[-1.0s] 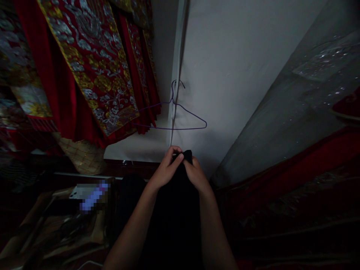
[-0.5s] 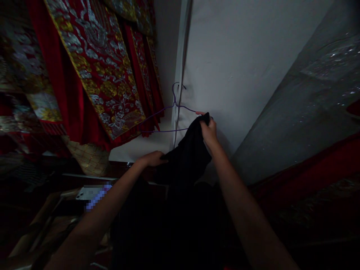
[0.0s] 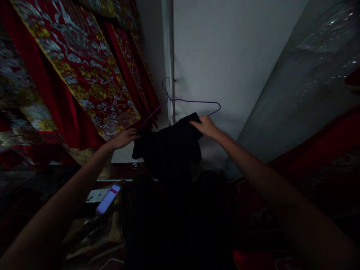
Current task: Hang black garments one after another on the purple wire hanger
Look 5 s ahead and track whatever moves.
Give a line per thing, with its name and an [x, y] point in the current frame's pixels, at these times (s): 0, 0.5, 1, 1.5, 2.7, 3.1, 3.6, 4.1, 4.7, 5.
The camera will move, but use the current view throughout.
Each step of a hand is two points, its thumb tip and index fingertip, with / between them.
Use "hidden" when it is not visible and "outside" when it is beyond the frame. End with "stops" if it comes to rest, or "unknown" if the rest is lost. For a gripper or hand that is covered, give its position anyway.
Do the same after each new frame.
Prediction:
black short-sleeved dress: [170, 159] [173, 154] [177, 153] [172, 153] [168, 155] [169, 155] [163, 157] [165, 160] [169, 159] [172, 155]
purple wire hanger: [173, 110] [172, 109] [171, 109] [167, 109] [186, 109] [167, 108] [172, 113] stops
left hand: [142, 138]/[141, 141] [144, 119]/[150, 116] [147, 109]/[147, 113] [145, 108]/[144, 112] [155, 128]/[162, 132] [151, 150]/[153, 149] [155, 164]/[157, 166] [156, 169]/[157, 170] [157, 168]/[160, 154] [167, 172]/[165, 167]
right hand: [190, 122]/[198, 127] [207, 113]/[205, 107] unknown

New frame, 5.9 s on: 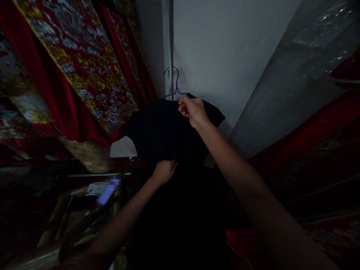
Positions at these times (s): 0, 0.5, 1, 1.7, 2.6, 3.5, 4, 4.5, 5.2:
black short-sleeved dress: [170, 146] [175, 148] [165, 150] [178, 184] [177, 157] [177, 147] [183, 145] [179, 144] [172, 163]
purple wire hanger: [175, 103] [175, 103] [175, 103] [175, 103] [175, 103] [178, 102] [176, 102] [177, 103] [169, 125]
left hand: [178, 164]/[176, 170] [176, 109]/[178, 110] [137, 133]/[136, 138] [175, 144]/[177, 145] [163, 155]/[159, 151] [152, 111]/[159, 109] [156, 105]/[158, 100] [149, 110]/[149, 113] [174, 107]/[177, 119]
right hand: [180, 98]/[179, 104] [178, 109]/[179, 116] [176, 141]/[175, 146] [172, 160]/[168, 151] [189, 117]/[195, 125] [211, 114]/[206, 108] unknown

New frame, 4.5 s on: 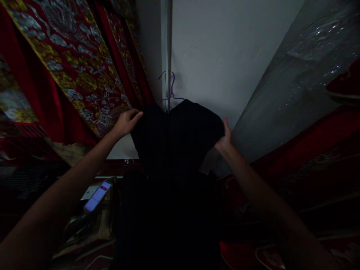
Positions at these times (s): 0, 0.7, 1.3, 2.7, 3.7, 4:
black short-sleeved dress: [173, 149] [162, 172] [163, 156] [170, 153] [169, 153] [167, 152]
purple wire hanger: [172, 107] [161, 131] [151, 116] [164, 109] stops
left hand: [144, 113]/[144, 115] [167, 111]/[170, 124] [141, 103]/[137, 103] [170, 169]/[170, 163] [168, 169]/[171, 170] [166, 169]/[168, 168]
right hand: [213, 117]/[205, 117] [177, 193]/[172, 180] [202, 104]/[195, 110] [170, 165]/[175, 166] [170, 163]/[170, 167] [175, 132]/[175, 135]

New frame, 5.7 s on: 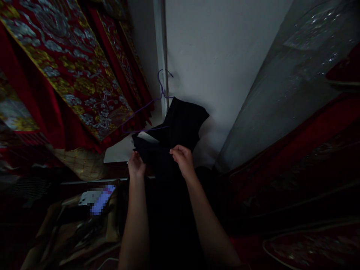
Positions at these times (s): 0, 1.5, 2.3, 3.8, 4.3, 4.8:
black short-sleeved dress: [166, 150] [172, 166] [163, 166] [174, 153] [176, 153] [172, 151]
left hand: [139, 150]/[138, 153] [163, 142]/[157, 154] [137, 134]/[135, 133] [143, 110]/[147, 109] [142, 114]/[143, 111] [143, 113]/[143, 117]
right hand: [171, 150]/[172, 155] [172, 124]/[173, 125] [180, 130]/[184, 133] [212, 113]/[212, 108] unknown

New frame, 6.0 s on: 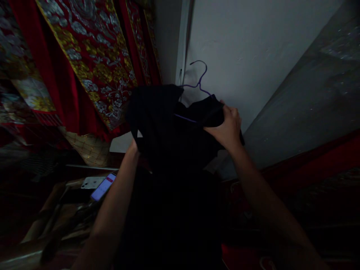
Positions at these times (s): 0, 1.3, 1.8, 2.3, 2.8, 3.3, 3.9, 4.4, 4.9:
black short-sleeved dress: [177, 149] [171, 148] [173, 151] [178, 150] [177, 145] [181, 151] [168, 155] [172, 194] [195, 159]
purple wire hanger: [193, 100] [186, 105] stops
right hand: [202, 126]/[218, 101] [181, 152]/[180, 158] [181, 155]/[181, 161] [175, 161]/[174, 168] [190, 112]/[188, 119] [187, 115]/[185, 124] [184, 155]/[182, 162] [173, 162]/[172, 157] [203, 118]/[197, 116]

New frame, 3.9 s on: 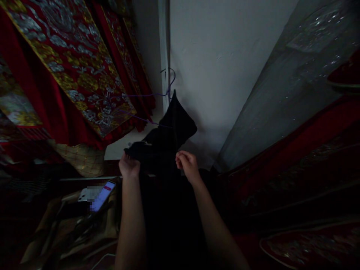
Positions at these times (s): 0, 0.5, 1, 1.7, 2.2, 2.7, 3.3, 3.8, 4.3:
black short-sleeved dress: [162, 156] [168, 193] [188, 156] [173, 155] [175, 161] [171, 157] [170, 161] [182, 146] [173, 147]
purple wire hanger: [164, 105] [164, 105] [164, 105] [164, 105] [164, 105] [164, 105] [181, 105] [175, 103] [174, 104]
left hand: [124, 144]/[128, 145] [170, 148]/[169, 149] [176, 165]/[173, 168] [162, 135]/[159, 141] [152, 159]/[151, 157] [148, 142]/[142, 142] [158, 111]/[156, 111] [151, 106]/[154, 107] [136, 109]/[138, 106]
right hand: [177, 154]/[176, 161] [167, 162]/[166, 157] [191, 117]/[185, 116] [180, 114]/[177, 116] [193, 120]/[197, 126] [195, 121]/[201, 128] [187, 127]/[187, 132] unknown

